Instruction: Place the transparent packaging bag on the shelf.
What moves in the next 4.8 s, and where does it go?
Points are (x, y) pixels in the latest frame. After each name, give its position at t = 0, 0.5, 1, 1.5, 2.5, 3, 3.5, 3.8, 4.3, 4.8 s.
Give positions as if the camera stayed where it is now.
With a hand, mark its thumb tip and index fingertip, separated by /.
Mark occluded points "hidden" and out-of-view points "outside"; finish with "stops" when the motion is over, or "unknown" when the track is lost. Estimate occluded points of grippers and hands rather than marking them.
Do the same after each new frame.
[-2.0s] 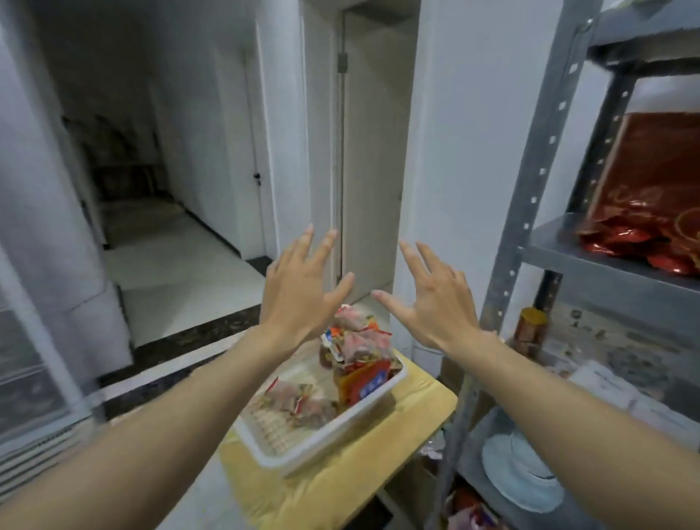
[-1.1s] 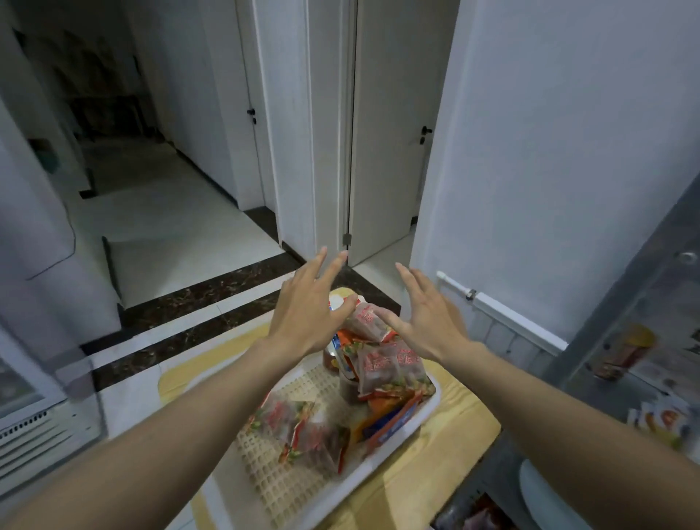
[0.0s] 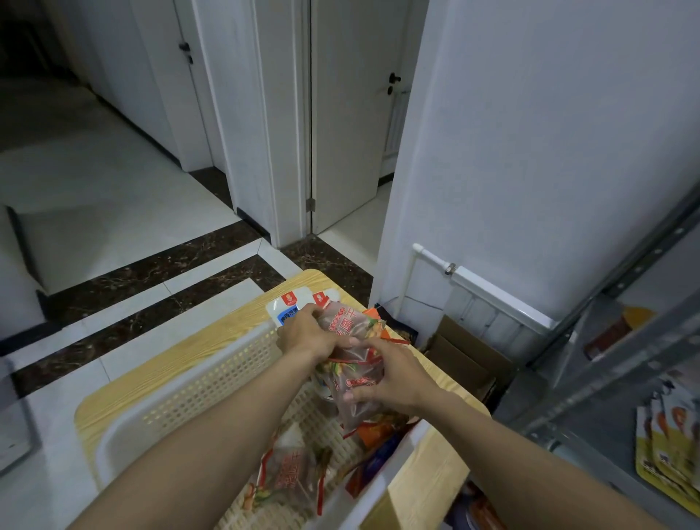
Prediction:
transparent red-trimmed snack bag: (347, 326) (319, 324) (316, 318) (514, 398) hidden hidden outside hidden hidden hidden
transparent red-trimmed snack bag: (359, 380) (358, 380) (396, 339) (671, 431) hidden hidden hidden hidden hidden hidden
left hand: (364, 337)/(327, 311) (309, 325)/(304, 297) (302, 301)/(306, 271) (489, 353)/(540, 377) unknown
right hand: (340, 393)/(354, 342) (342, 395)/(350, 360) (385, 319)/(385, 296) (669, 408)/outside unknown

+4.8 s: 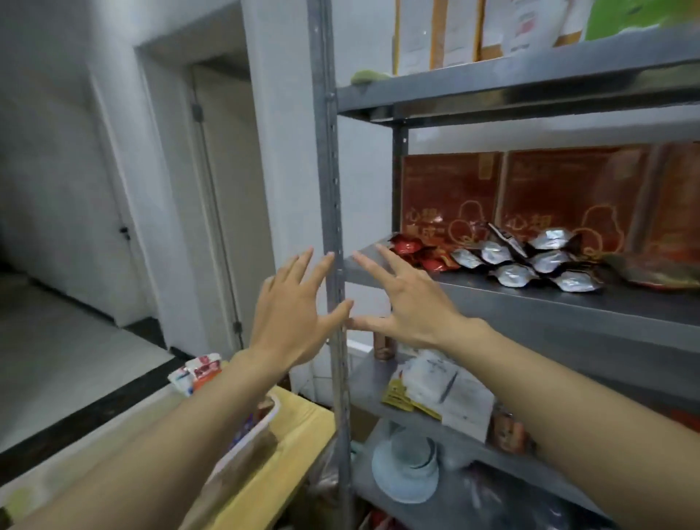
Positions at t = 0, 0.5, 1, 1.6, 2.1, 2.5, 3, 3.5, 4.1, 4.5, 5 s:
transparent red-trimmed snack bag: (214, 396) (214, 396) (214, 396) (214, 400) (208, 408) (202, 356) (251, 310) (441, 293) (667, 277) stops
transparent red-trimmed snack bag: (244, 389) (244, 389) (244, 389) (244, 391) (237, 397) (238, 339) (292, 303) (501, 301) outside outside outside
left hand: (352, 295)/(330, 248) (215, 325)/(196, 293) (216, 386)/(201, 364) (218, 407)/(210, 387) (206, 419)/(205, 394) (202, 366)/(202, 340) (250, 320)/(249, 289) (444, 305)/(444, 263) (668, 280)/(662, 247) (670, 274)/(652, 241) (696, 271)/(670, 225)
right hand: (345, 320)/(352, 249) (218, 342)/(224, 292) (225, 386)/(233, 354) (232, 399)/(239, 377) (232, 410)/(232, 386) (236, 354)/(233, 323) (287, 321)/(293, 277) (486, 318)/(504, 259) outside outside (688, 282)/outside

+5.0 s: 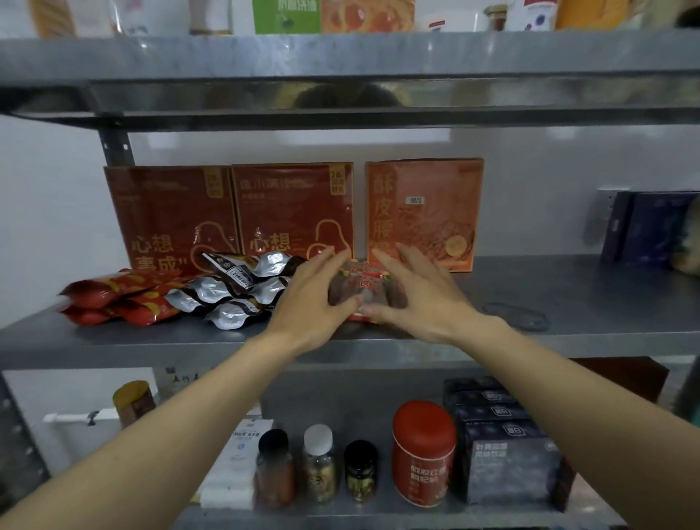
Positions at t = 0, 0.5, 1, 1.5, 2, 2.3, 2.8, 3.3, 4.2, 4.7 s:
transparent red-trimmed snack bag: outside outside outside outside outside outside outside outside (182, 377) (368, 262)
transparent red-trimmed snack bag: outside outside outside outside outside outside outside outside (298, 330) (416, 259)
left hand: (365, 291)/(348, 245) (69, 356)/(53, 277) unknown
right hand: (360, 304)/(374, 244) (69, 376)/(105, 263) outside outside outside outside outside outside (287, 326)/(314, 273) (395, 250)/(415, 253)

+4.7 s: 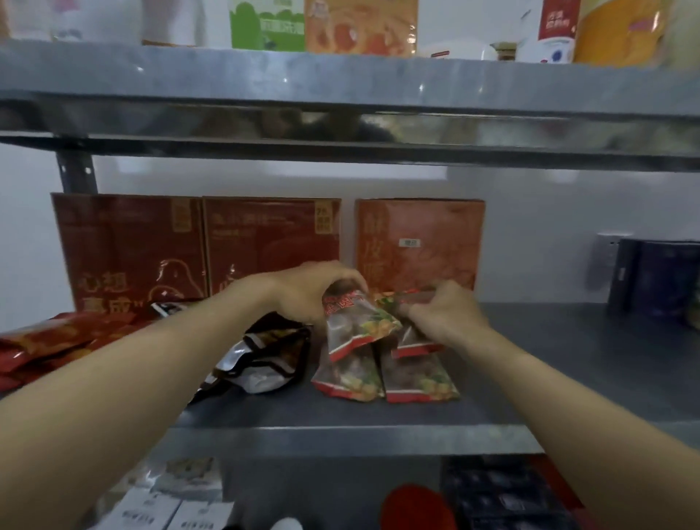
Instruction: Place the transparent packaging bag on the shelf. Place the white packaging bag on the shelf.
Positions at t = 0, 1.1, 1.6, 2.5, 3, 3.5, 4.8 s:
transparent red-trimmed snack bag: (354, 320) (338, 322) stops
left hand: (325, 330)/(366, 297) (330, 322)/(333, 240) outside unknown
right hand: (387, 306)/(410, 308) (325, 326)/(343, 247) outside/(67, 285) unknown

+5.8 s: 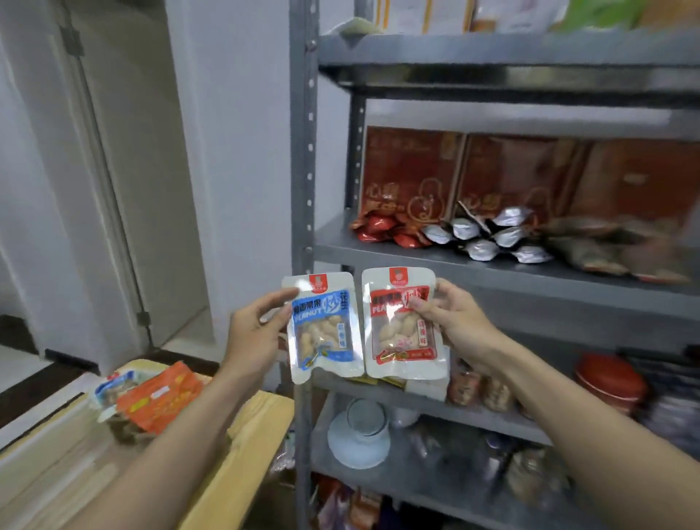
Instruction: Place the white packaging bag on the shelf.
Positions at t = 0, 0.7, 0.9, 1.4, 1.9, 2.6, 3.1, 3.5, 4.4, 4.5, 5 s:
white and blue peanut packet: (323, 327) outside outside outside (695, 273) stops
white and red peanut packet: (402, 322) outside outside outside outside outside stops
left hand: (288, 304)/(299, 291) (675, 256)/(693, 247) (697, 243)/outside (684, 247)/(696, 243) (666, 253)/(667, 253) outside (696, 253)/(657, 208) (401, 353)/(350, 293) (70, 361)/(41, 335) (68, 370)/(46, 347) (87, 408)/(90, 392)
right hand: (409, 300)/(408, 290) outside outside outside outside outside outside/(696, 200) (448, 372)/(415, 276) (131, 341)/(127, 308) (122, 343)/(121, 314) (111, 381)/(113, 365)

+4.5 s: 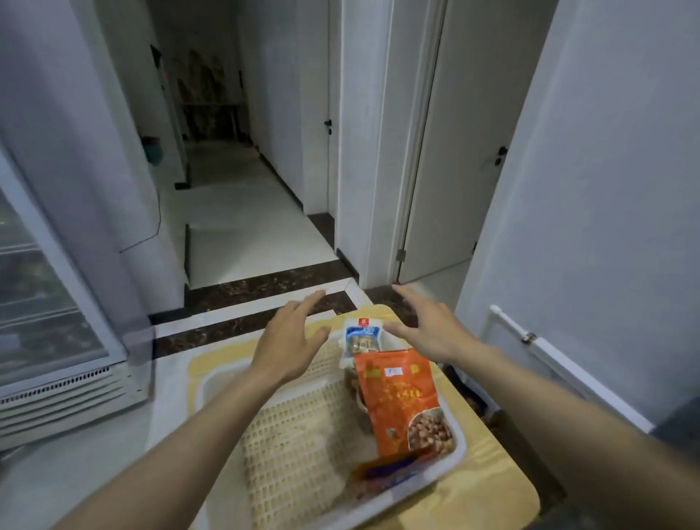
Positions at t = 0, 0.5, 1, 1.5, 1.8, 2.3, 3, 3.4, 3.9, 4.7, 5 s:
white and blue peanut packet: (362, 339) (362, 339) (360, 338) (361, 326) (372, 293) (429, 324) hidden hidden hidden hidden hidden
white and green peanut packet: hidden hidden hidden hidden (335, 316) (355, 330) hidden hidden hidden hidden hidden
left hand: (328, 322)/(322, 287) (333, 345)/(340, 331) (337, 345)/(344, 336) (335, 325)/(337, 318) (312, 297)/(316, 286) (323, 295)/(330, 280) unknown
right hand: (380, 320)/(391, 281) (357, 334)/(365, 314) (364, 345)/(364, 322) (368, 333)/(364, 305) (380, 299)/(376, 268) (438, 337)/(439, 286) unknown

